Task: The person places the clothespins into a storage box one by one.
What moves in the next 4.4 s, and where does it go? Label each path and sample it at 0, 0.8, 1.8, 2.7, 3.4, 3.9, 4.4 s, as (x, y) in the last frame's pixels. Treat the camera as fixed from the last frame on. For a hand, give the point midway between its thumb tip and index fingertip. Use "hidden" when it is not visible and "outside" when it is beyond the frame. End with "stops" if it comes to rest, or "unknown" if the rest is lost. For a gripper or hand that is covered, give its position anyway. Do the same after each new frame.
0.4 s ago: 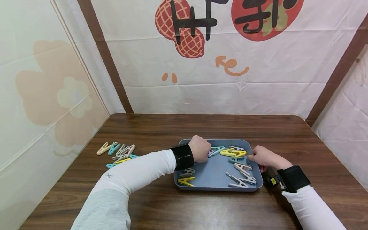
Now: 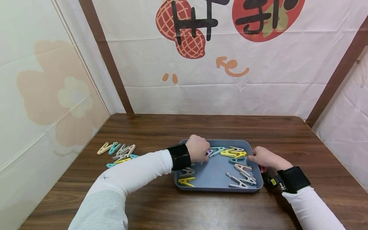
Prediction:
turquoise clothespin: (134, 156) (134, 156) (140, 156) (163, 143) (202, 160) (200, 172) (200, 170)
left hand: (197, 156) (147, 141) (135, 159) (160, 146) (196, 162) (195, 171) (196, 172)

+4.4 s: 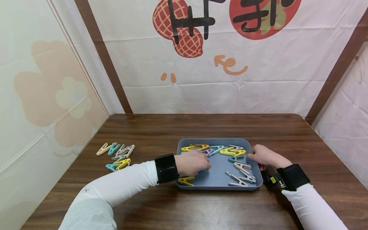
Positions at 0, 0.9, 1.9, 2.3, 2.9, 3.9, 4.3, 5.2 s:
pale pink clothespin: (129, 150) (129, 150) (129, 150) (129, 149) (130, 148) (131, 149) (135, 144) (175, 137)
left hand: (195, 171) (163, 141) (120, 152) (120, 155) (119, 154) (120, 153) (125, 149) (165, 141)

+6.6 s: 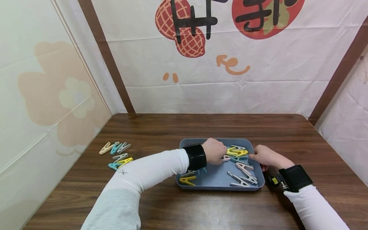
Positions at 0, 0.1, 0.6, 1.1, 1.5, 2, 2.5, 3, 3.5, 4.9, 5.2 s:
gray clothespin: (124, 148) (124, 148) (124, 148) (124, 148) (124, 148) (124, 148) (128, 147) (128, 145) (131, 141) hidden hidden
left hand: (213, 157) (214, 157) (214, 155) (191, 142) (158, 135) (126, 137) (120, 147) (121, 148) (125, 144) (204, 167) (208, 173)

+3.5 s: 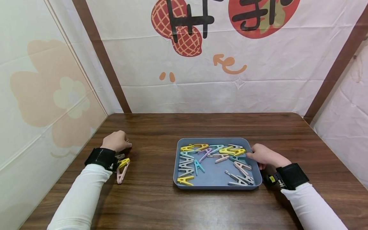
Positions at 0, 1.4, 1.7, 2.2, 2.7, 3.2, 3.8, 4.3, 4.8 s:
gray clothespin: (127, 142) hidden hidden (212, 171) (211, 170) (206, 167) stops
left hand: (121, 145) (202, 167) (206, 172) (204, 171) (203, 169) (189, 155) (125, 134) (99, 140) (99, 144)

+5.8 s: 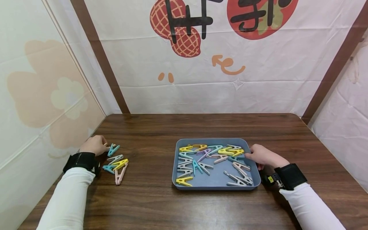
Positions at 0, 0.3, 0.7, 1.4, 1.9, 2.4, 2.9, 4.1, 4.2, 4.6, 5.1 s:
peach clothespin: (106, 145) (106, 145) (109, 141) (118, 136) (147, 133) (182, 139) (207, 150) (224, 175) (224, 175) (224, 177) (220, 171)
left hand: (101, 147) (101, 146) (102, 141) (112, 136) (140, 133) (175, 139) (201, 151) (218, 174) (218, 174) (217, 174) (206, 162)

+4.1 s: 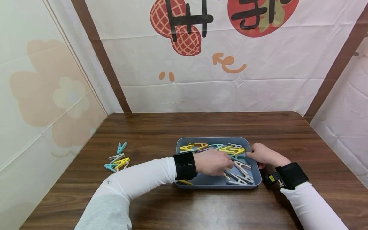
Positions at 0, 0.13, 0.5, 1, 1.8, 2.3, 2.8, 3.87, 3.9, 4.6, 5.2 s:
turquoise clothespin: (121, 148) (121, 148) (121, 148) (121, 148) (121, 148) (121, 148) (121, 149) hidden hidden (189, 129) (231, 156)
left hand: (218, 173) (219, 173) (218, 173) (207, 161) (136, 130) (118, 138) (118, 143) (127, 138) (129, 137) (184, 132) (222, 157)

